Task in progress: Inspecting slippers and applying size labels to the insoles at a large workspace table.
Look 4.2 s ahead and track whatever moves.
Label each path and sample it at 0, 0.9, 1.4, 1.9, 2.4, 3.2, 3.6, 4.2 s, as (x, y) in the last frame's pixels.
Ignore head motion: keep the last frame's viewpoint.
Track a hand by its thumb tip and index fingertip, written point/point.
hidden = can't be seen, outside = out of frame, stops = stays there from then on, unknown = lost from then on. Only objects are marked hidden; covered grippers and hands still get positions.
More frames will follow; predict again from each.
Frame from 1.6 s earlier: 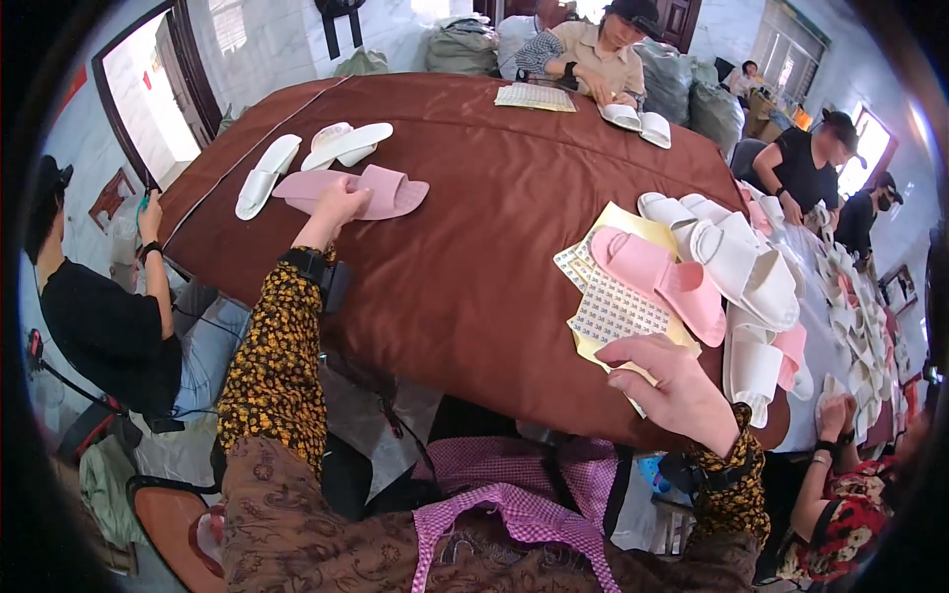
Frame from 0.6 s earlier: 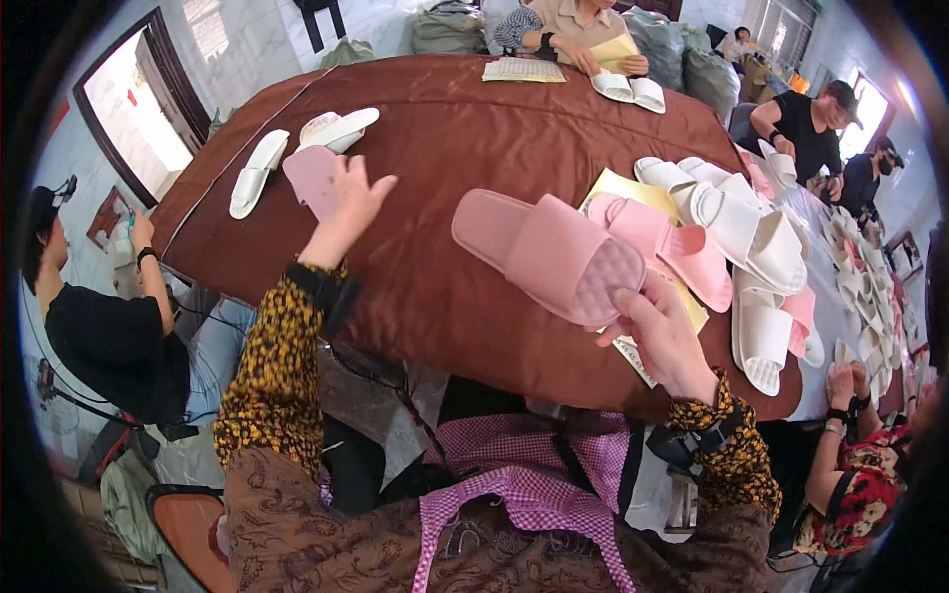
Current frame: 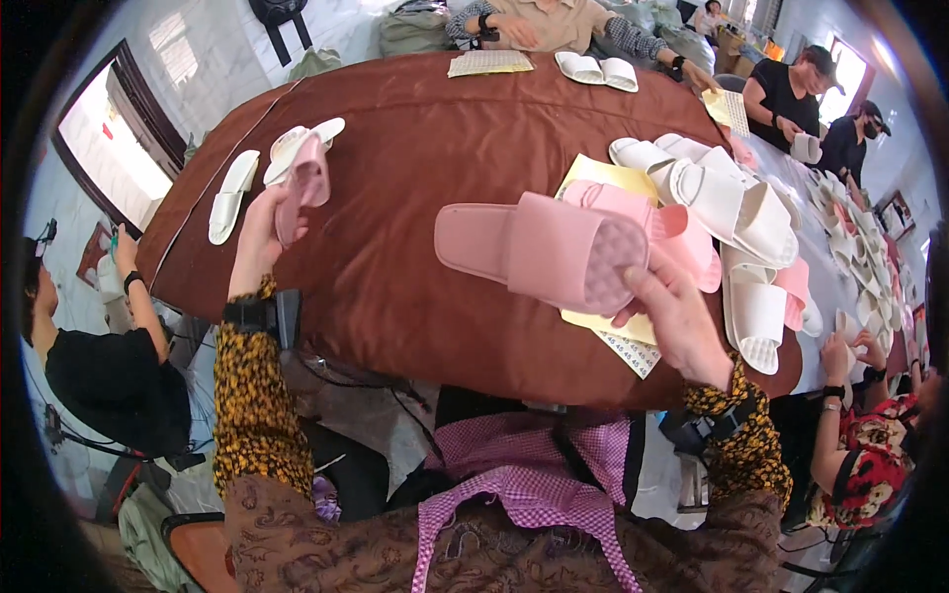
mauve slide slipper: (543, 252) (516, 288) (516, 288) (513, 273) (511, 266) (501, 269) stops
mauve slide slipper: (302, 187) (434, 283) (455, 265) (431, 282) stops
left hand: (290, 190)/(299, 186) (413, 320)/(407, 282) (464, 328)/(463, 280) (556, 367)/(563, 312) (557, 354)/(570, 302) (542, 361)/(557, 320) stops
right hand: (626, 269)/(605, 256) (568, 171)/(564, 160) (610, 292)/(596, 287) (603, 307)/(594, 291) (603, 306)/(592, 293) stops

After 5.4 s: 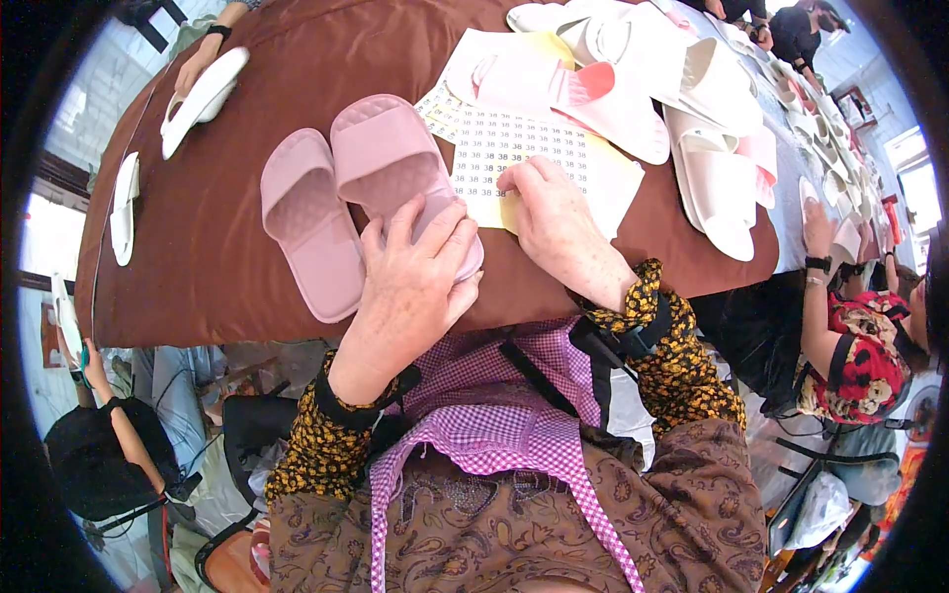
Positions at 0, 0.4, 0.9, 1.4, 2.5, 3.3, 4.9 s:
left hand: (464, 276)/(468, 224) (463, 278)/(468, 224) (462, 279)/(467, 223) (463, 279)/(466, 223) (423, 254)/(419, 218) (417, 246)/(429, 208) (383, 247)/(391, 221)
right hand: (525, 200)/(506, 184) (526, 200)/(507, 184) (524, 200)/(507, 185) (517, 203)/(506, 188) (470, 181)/(450, 186) (457, 185)/(446, 190) (466, 200)/(445, 188)

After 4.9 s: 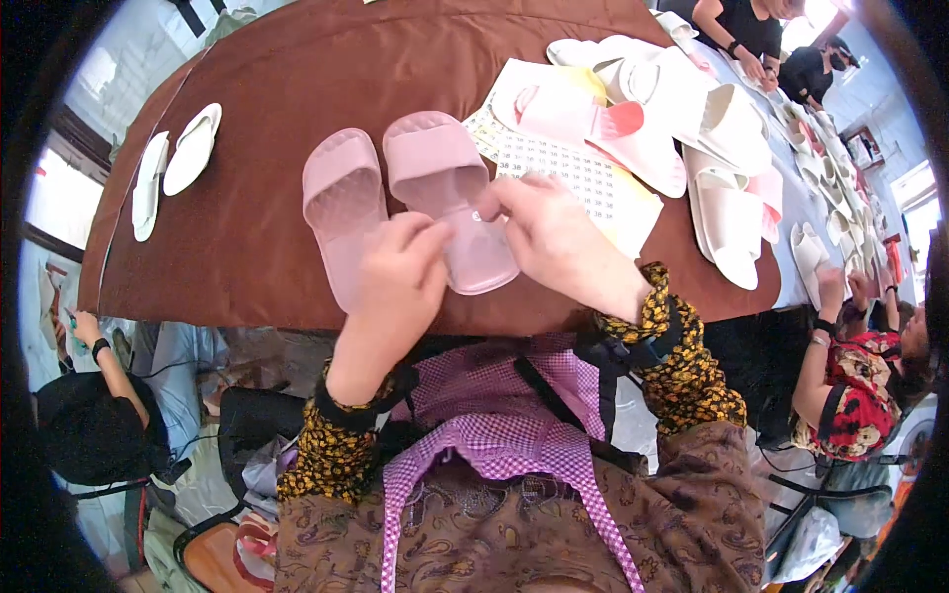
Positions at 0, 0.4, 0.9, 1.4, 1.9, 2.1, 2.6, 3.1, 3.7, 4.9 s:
mauve slide slipper: (448, 200) (456, 200) (522, 129) (449, 159) (457, 153) (451, 156) (475, 148) (696, 47) (706, 82) (571, 45)
mauve slide slipper: (346, 212) (362, 216) (342, 187) (344, 182) (356, 166) (372, 168) (389, 155) (641, 1) (668, 58) (554, 47)
white slide slipper: (191, 150) (191, 150) (191, 150) (191, 150) (191, 150) (191, 150) (191, 150) (191, 150) (205, 141) (344, 189)
small round size sticker: (476, 216) (476, 216) (517, 181) (399, 187) (396, 173) hidden hidden hidden hidden hidden
left hand: (426, 251)/(438, 228) (327, 193)/(321, 151) (307, 217)/(278, 187) (324, 201)/(322, 205) (262, 180)/(249, 163) (276, 174)/(317, 157) (277, 166)/(345, 134) (341, 159)/(363, 141) (203, 199)/(195, 181) (244, 209)/(270, 190)
right hand: (510, 216)/(492, 203) (430, 151)/(412, 119) (541, 75)/(555, 66) (494, 131)/(508, 147) (521, 120)/(506, 137) (515, 126)/(498, 140) (546, 127)/(531, 139) (755, 90)/(738, 86) (767, 89)/(762, 74) (541, 201)/(518, 89)

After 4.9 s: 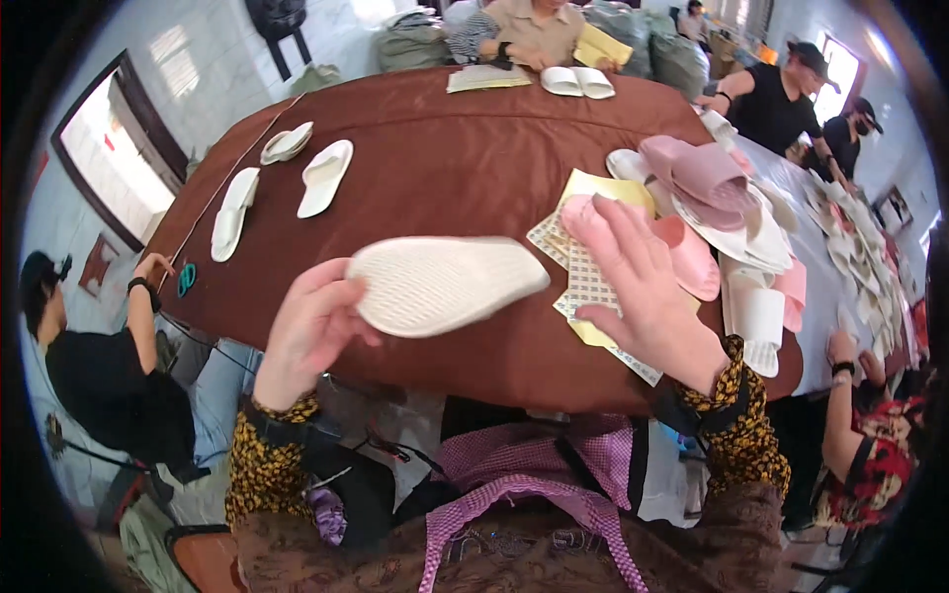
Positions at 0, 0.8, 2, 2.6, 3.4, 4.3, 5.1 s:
white slide slipper: (445, 283) (531, 267) (544, 306) (544, 318) (553, 301) stops
white slide slipper: (325, 178) (313, 172) (456, 287) (445, 310) stops
left hand: (358, 279)/(378, 267) (326, 205)/(308, 201) (454, 383)/(462, 357) (503, 395)/(519, 352) (586, 391)/(596, 346) (591, 395)/(593, 358) (590, 395)/(595, 357)
right hand: (589, 306)/(579, 225) (572, 291)/(551, 278) (556, 334)/(544, 300) (629, 308)/(621, 296) (616, 332)/(613, 310) stops

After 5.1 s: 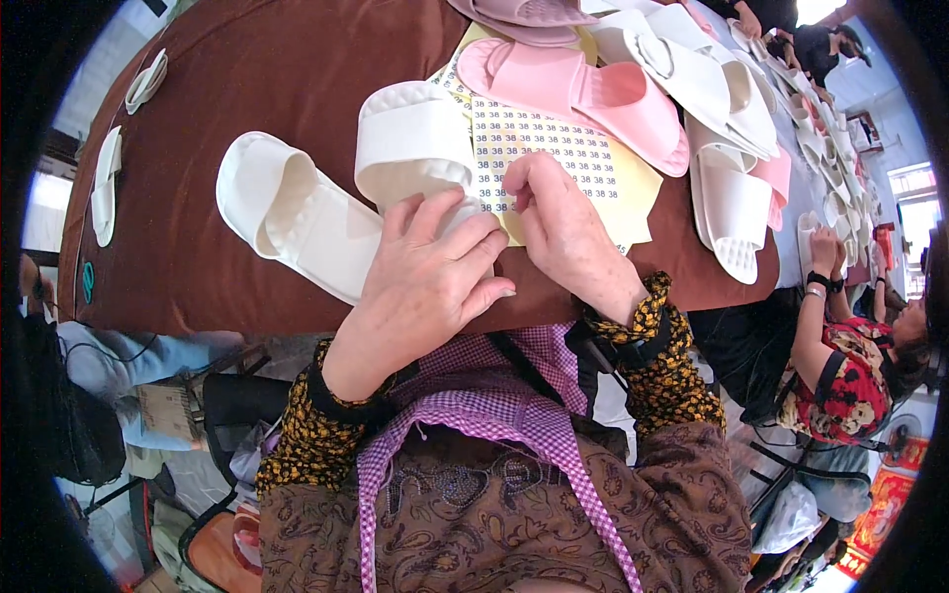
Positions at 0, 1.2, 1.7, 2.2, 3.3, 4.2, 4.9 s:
white slide slipper: (421, 176) (423, 179) (424, 180) (425, 181) (427, 198) stops
right hand: (527, 205)/(513, 182) (532, 199)/(522, 175) (540, 197)/(534, 177) (529, 197)/(519, 173) (478, 210)/(473, 197) (473, 206)/(476, 187) (486, 192)/(481, 179)

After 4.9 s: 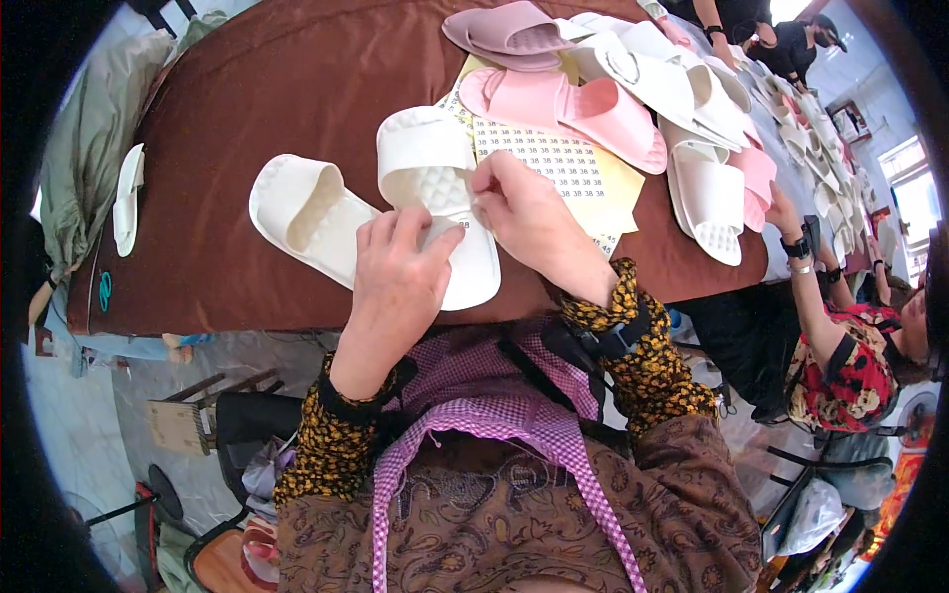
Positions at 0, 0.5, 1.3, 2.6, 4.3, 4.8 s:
white slide slipper: (437, 203) (431, 198) (487, 121) (569, 21) hidden hidden
white slide slipper: (314, 218) (314, 218) (333, 210) outside hidden hidden
small round size sticker: (463, 225) (461, 221) (507, 170) hidden hidden hidden
left hand: (434, 259)/(455, 232) (405, 247)/(418, 220) (293, 238)/(264, 219) (327, 230)/(313, 196) (249, 222)/(240, 201) (146, 212)/(148, 214)
right hand: (485, 196)/(481, 185) (501, 167)/(483, 156) (510, 57)/(517, 43) (611, 49)/(602, 45) (495, 260)/(473, 257) (487, 258)/(471, 257)

